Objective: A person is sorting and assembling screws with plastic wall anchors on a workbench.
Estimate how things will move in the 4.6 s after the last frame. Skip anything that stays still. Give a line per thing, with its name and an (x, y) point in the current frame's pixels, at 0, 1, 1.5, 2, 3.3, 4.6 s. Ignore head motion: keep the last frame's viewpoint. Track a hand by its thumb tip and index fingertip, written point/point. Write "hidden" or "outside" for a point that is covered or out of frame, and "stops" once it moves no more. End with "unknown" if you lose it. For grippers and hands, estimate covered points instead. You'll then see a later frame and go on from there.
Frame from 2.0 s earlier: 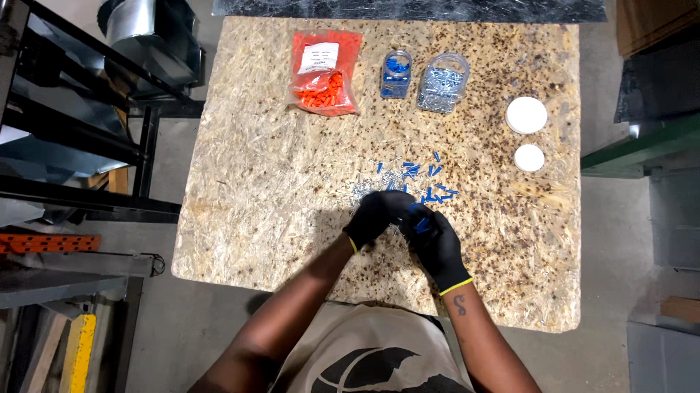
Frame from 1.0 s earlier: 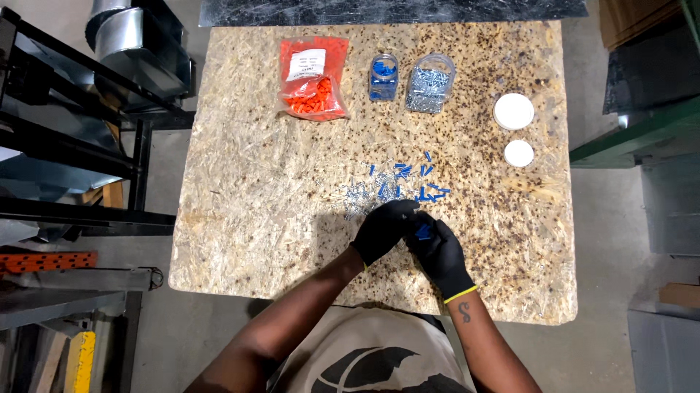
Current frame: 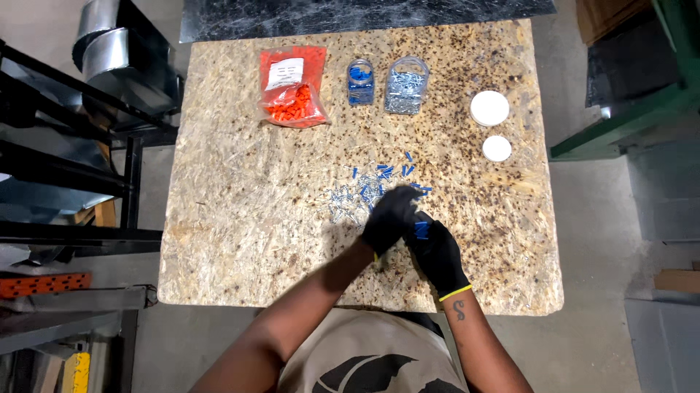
handful of blue wall anchors: (421, 229) (439, 222) (450, 230) (448, 225) (447, 229) (453, 235)
left hand: (421, 206)/(424, 194) (440, 195)/(443, 195) (441, 199)/(441, 195) (433, 186)/(437, 173) (429, 194)/(432, 191) (437, 208)/(442, 194)
right hand: (434, 218)/(421, 210) (454, 211)/(440, 203) (460, 220)/(450, 214) (459, 219)/(450, 212) (461, 220)/(449, 212) (468, 226)/(454, 215)

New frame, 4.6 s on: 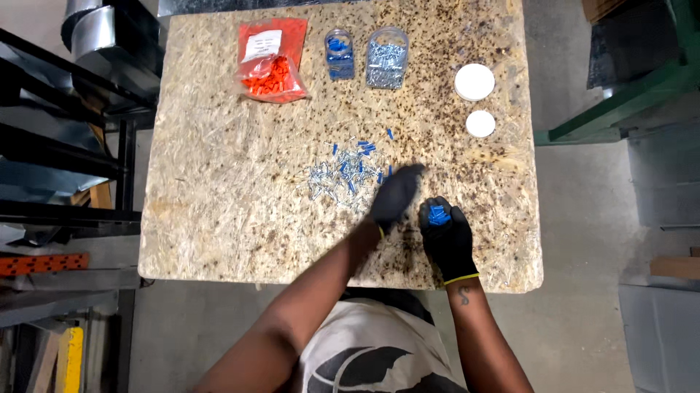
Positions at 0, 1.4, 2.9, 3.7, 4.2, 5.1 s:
handful of blue wall anchors: (439, 215) (419, 209) (348, 36) hidden hidden hidden
left hand: (420, 186)/(426, 172) (409, 199)/(418, 176) (267, 77)/(265, 67) (326, 136)/(326, 127) (355, 171)/(357, 165) (338, 157)/(340, 151)
right hand: (454, 206)/(440, 195) (431, 198)/(417, 193) (364, 3)/(351, 21) (379, 122)/(377, 126) (372, 148)/(367, 138) (364, 143)/(369, 143)

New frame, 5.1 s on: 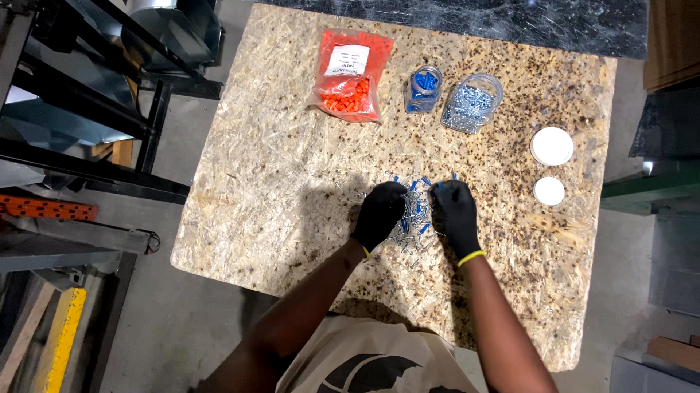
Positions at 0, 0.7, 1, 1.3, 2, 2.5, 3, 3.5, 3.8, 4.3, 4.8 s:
small bunch of blue wall anchors: (440, 187) (448, 209) (444, 204) (439, 169) (433, 76) hidden hidden hidden hidden hidden hidden
handful of silver screws: hidden hidden hidden hidden hidden hidden hidden (371, 218) (364, 222) (390, 242) (399, 234)
left hand: (404, 198)/(408, 192) (430, 174)/(430, 175) (436, 175)/(431, 173) (424, 165)/(432, 157) (345, 188)/(347, 180) (358, 218)/(359, 198) (370, 227)/(375, 211) (369, 219)/(370, 211) (376, 225)/(374, 222) (388, 241)/(398, 240) (389, 241)/(406, 230)
right hand: (434, 189)/(439, 191) (462, 199)/(447, 191) (457, 190)/(445, 183) (457, 155)/(444, 147) (469, 42)/(437, 50) (435, 126)/(429, 131) (397, 241)/(390, 237) (394, 244)/(385, 239) (396, 238)/(385, 231) (404, 227)/(392, 218) (409, 227)/(399, 218)

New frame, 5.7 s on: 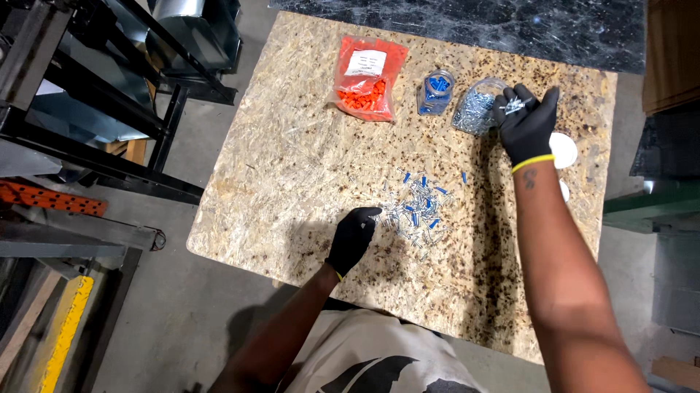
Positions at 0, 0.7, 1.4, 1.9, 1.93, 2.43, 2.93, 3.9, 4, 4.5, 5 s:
handful of silver screws: hidden hidden hidden (384, 225) (382, 225) (387, 228) (399, 248) (397, 260) (395, 258) (403, 260) (404, 259)
left hand: (370, 217)/(372, 216) (375, 217)/(381, 205) (384, 225)/(390, 213) (383, 221)/(382, 220) (382, 220)/(381, 220) (397, 233)/(391, 227) (412, 235)/(411, 236) (359, 240)/(356, 244) (371, 244)/(369, 245) (378, 238)/(382, 236) (386, 235)/(385, 232)
right hand: (558, 88)/(517, 84) (502, 108)/(495, 115) (424, 228)/(415, 224) (409, 244)/(400, 237) (408, 244)/(399, 237) (409, 239)/(395, 232) (410, 237)/(398, 231) (406, 249)/(392, 243) (405, 250)/(391, 243) (414, 251)/(398, 243) (417, 250)/(399, 244)

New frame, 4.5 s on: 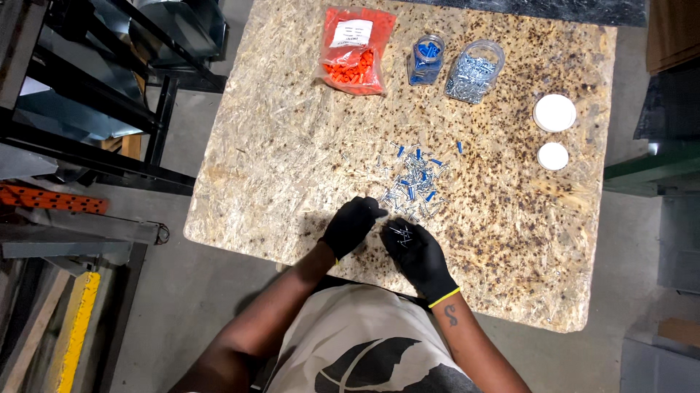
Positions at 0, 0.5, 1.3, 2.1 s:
handful of silver screws: (402, 235) (403, 234) (457, 183) hidden
left hand: (376, 215)/(380, 212) (384, 212)/(383, 208) (373, 200)/(377, 191) (362, 208)/(368, 199)
right hand: (413, 225)/(396, 219) (416, 224)/(398, 219) (476, 169)/(461, 163) (523, 27)/(495, 35)

